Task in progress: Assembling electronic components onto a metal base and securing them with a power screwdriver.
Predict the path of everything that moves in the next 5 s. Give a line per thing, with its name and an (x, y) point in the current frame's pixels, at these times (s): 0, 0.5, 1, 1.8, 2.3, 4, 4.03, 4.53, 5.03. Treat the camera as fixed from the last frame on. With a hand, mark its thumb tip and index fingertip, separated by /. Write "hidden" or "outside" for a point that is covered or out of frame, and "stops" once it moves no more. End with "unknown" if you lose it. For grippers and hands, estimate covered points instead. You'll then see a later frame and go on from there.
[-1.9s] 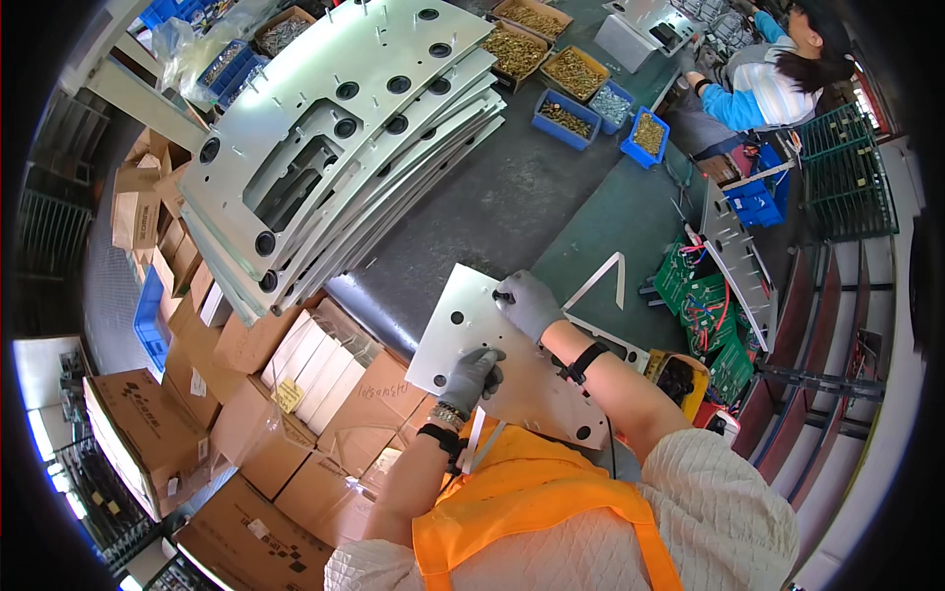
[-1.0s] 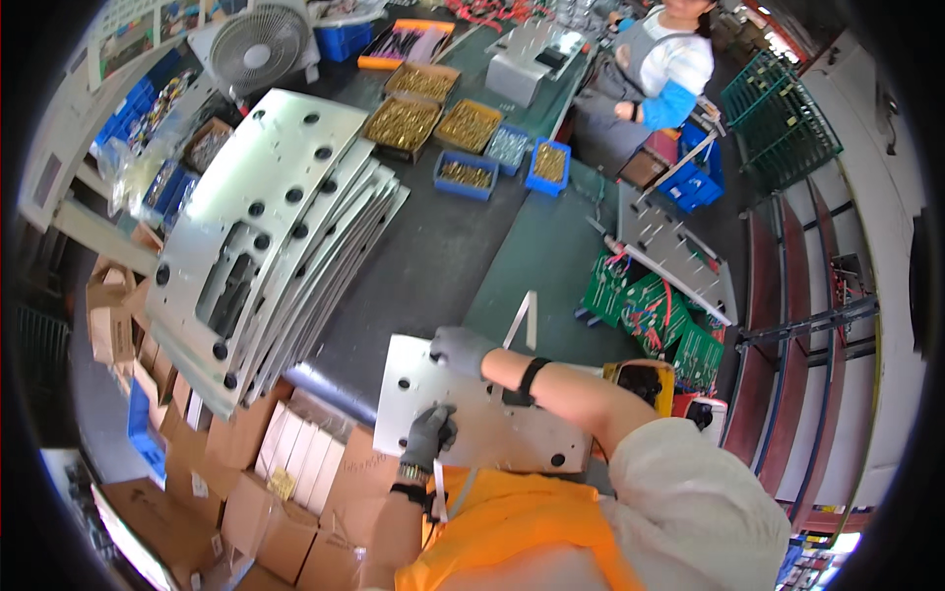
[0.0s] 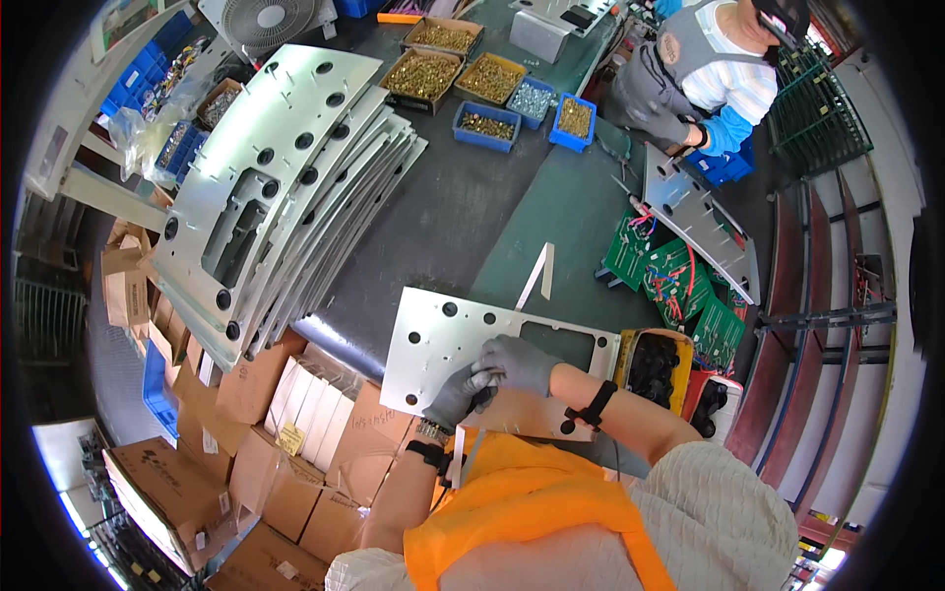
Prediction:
black rubber grommet: hidden hidden (492, 322) (487, 319) (484, 296) hidden hidden (489, 318) (489, 318)
left hand: (484, 374)/(501, 370) (480, 379)/(487, 369) (473, 377)/(478, 368) (472, 378)/(478, 368) (477, 373)/(481, 365) (459, 366)/(472, 367) stops
right hand: (486, 383)/(478, 370) (491, 356)/(492, 352) (491, 323)/(493, 314) (492, 321)/(485, 317) (491, 301)/(485, 293) (430, 334)/(431, 326) (431, 334)/(431, 326) (432, 343)/(430, 335) (427, 338)/(427, 334)

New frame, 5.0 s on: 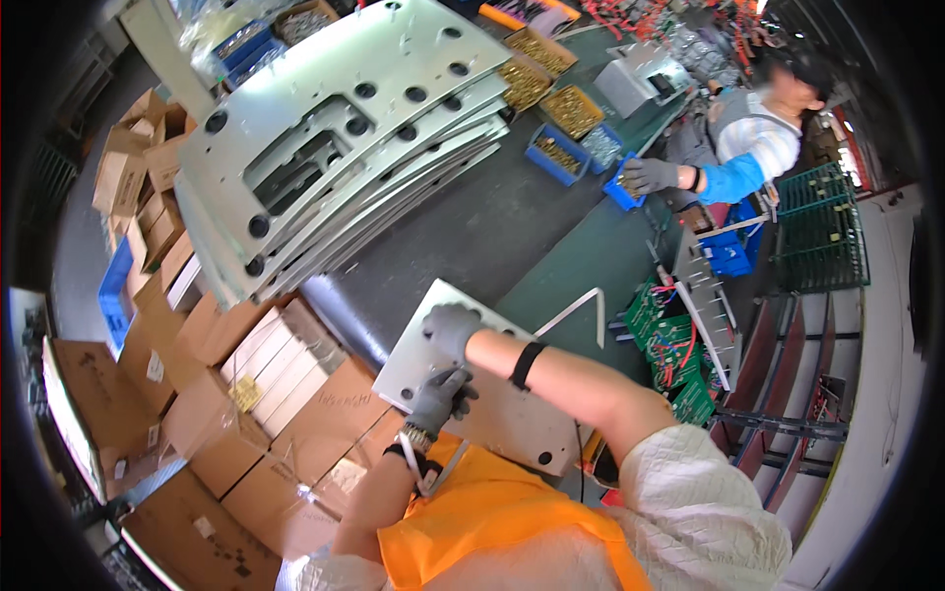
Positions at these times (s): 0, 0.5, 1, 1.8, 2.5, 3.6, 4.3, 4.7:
silver metal plate with cutout: (484, 381) (488, 384) (490, 383) (483, 368) (494, 367) (504, 382) (516, 390) (516, 390)
left hand: (460, 372)/(468, 379) (463, 370)/(473, 378) (448, 373)/(458, 373) (389, 389)/(394, 388) (396, 387)/(403, 394) (395, 404)/(410, 410) (544, 462)/(539, 455) (534, 460)/(536, 458)
right hand: (434, 336)/(433, 332) (440, 329)/(436, 324) (427, 334)/(421, 332) (419, 390)/(418, 383) (410, 393)/(409, 384) (410, 424)/(406, 409) (522, 464)/(519, 452) (524, 458)/(518, 448)

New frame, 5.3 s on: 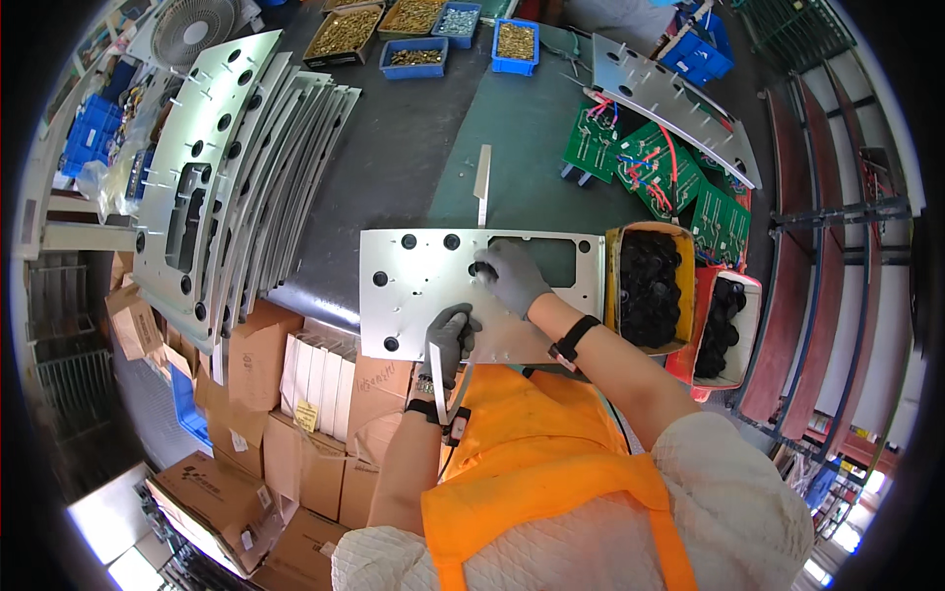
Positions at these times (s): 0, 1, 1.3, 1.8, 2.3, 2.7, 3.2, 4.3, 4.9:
silver metal plate with cutout: (481, 295) (481, 292) (480, 294) (482, 292) (487, 294) (485, 293) (485, 293) (486, 292) (502, 291)
black rubber grommet: hidden hidden hidden hidden (590, 243) (587, 244) (584, 243) (587, 245) (616, 256)
left hand: (461, 315)/(471, 308) (464, 317)/(475, 311) (464, 317)/(475, 311) (506, 311)/(502, 288) (482, 303)/(490, 297) (481, 303)/(491, 298) (480, 304)/(489, 299) (476, 302)/(484, 299) (472, 295)/(480, 295)
right hand: (485, 269)/(480, 260) (482, 274)/(481, 269) (484, 269)/(484, 267) (503, 309)/(495, 300) (586, 247)/(586, 244) (586, 252)/(586, 246) (584, 245)/(581, 243) (583, 240)/(578, 234) (707, 303)/(710, 296)

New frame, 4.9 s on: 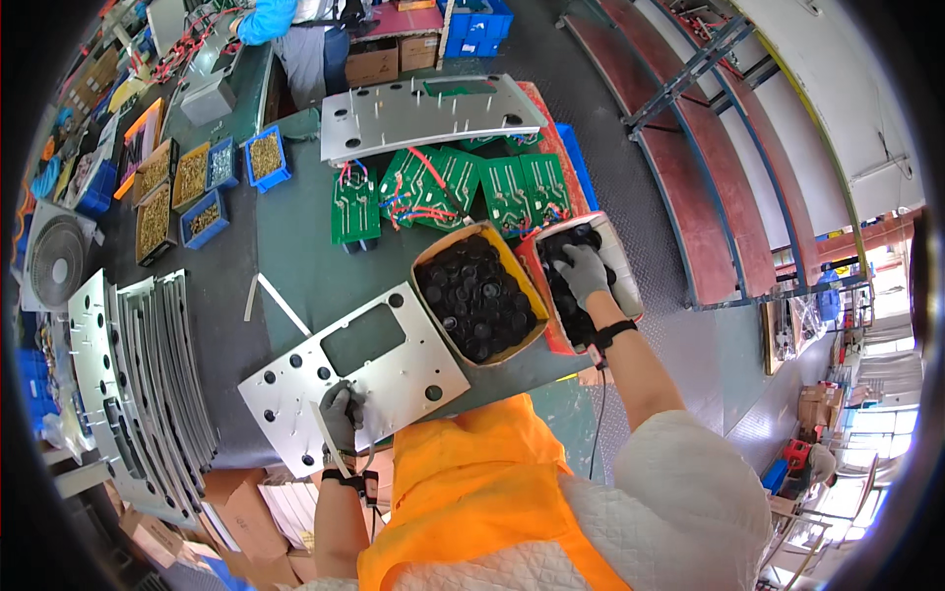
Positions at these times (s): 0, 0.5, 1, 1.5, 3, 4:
silver metal plate with cutout: (354, 377) (349, 383) (343, 384) (343, 383) (348, 385) (326, 420)
large black rubber grommet: hidden (562, 262) (438, 389) (439, 388) hidden (449, 440)
left hand: (343, 389)/(351, 385) (345, 389)/(352, 381) (346, 388)/(352, 380) (347, 387)/(355, 381) (425, 328)/(436, 318) (320, 468)/(322, 443)
right hand: (564, 261)/(566, 252) (564, 270)/(567, 259) (447, 395)/(442, 388) (443, 395)/(440, 383) (495, 367)/(491, 357) (466, 427)/(450, 404)

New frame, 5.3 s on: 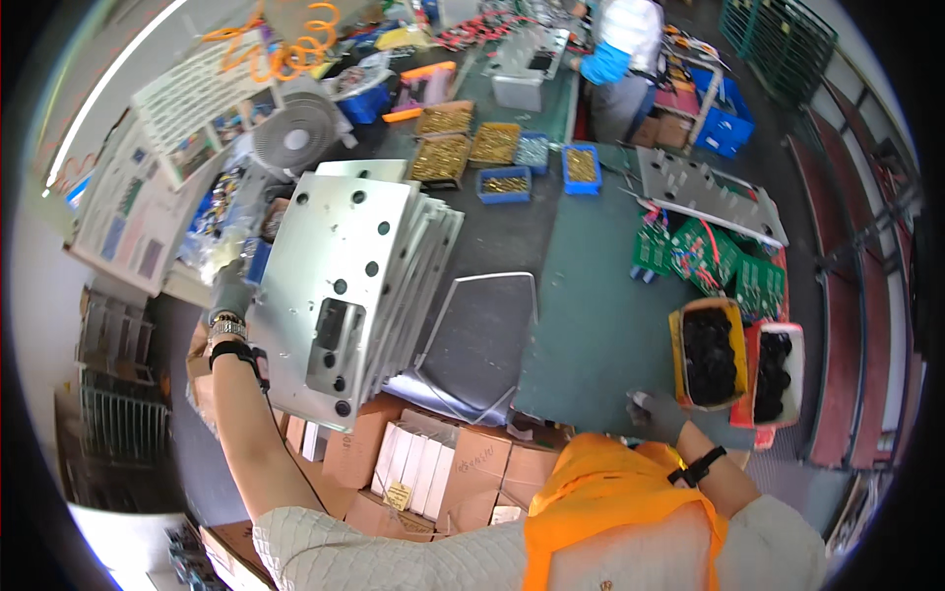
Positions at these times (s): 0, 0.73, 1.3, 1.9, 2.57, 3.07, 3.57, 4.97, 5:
white plastic strap loop: (480, 347) (475, 344) (606, 471) (635, 463) (629, 500) (522, 533) (522, 533) hidden hidden
brown cardboard sheet: hidden (731, 460) (731, 460) (731, 460) (731, 460) (731, 460) (726, 457) (720, 415) (720, 415)
left hand: (262, 283)/(246, 257) (489, 415)/(485, 403) (614, 481)/(614, 482) (673, 481)/(665, 482) (676, 508)/(665, 499) (717, 574)/(702, 576) (745, 549)/(737, 548) (708, 533)/(703, 532) (703, 524)/(697, 523)
right hand: (635, 396)/(628, 396) (663, 498)/(659, 496) (666, 541)/(664, 538) (715, 563)/(711, 559) (787, 526)/(783, 527) (801, 451)/(798, 448) (722, 482)/(720, 485) (740, 459)/(740, 450) (743, 461)/(743, 452)

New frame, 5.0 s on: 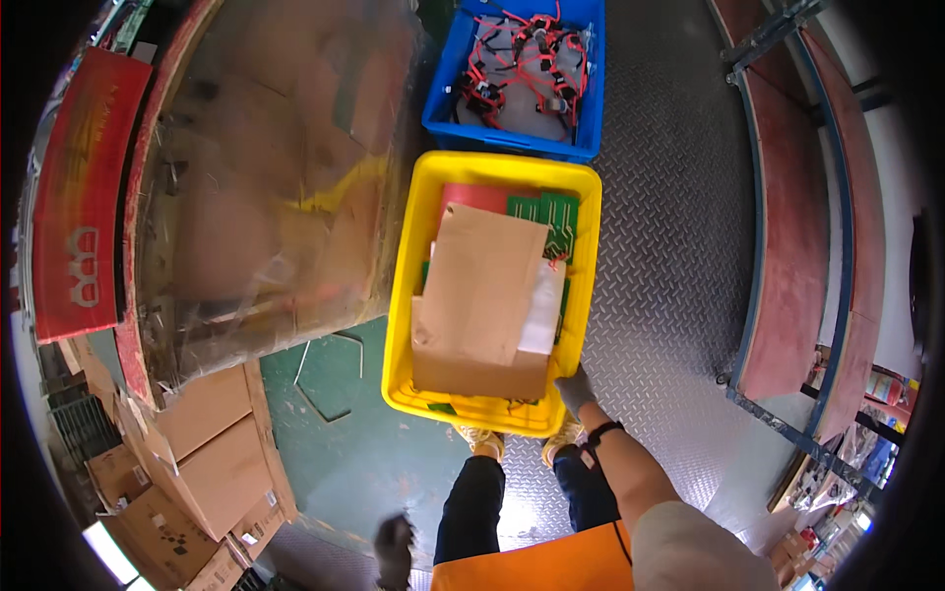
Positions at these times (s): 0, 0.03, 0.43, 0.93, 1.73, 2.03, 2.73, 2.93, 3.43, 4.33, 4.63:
yellow plastic bin with circuit boards: (493, 293) (497, 298) (560, 340) (631, 373) hidden hidden hidden hidden hidden hidden hidden
brown cardboard sheet: (481, 285) (481, 285) (544, 332) (582, 348) outside outside hidden hidden hidden hidden hidden
left hand: (406, 524)/(405, 517) (401, 503)/(398, 496) (470, 361)/(463, 352) (464, 442)/(467, 406) outside unknown
right hand: (557, 378)/(562, 358) (563, 382)/(568, 363) (628, 426)/(630, 401) (677, 492)/(680, 456) (892, 171)/(874, 135) unknown

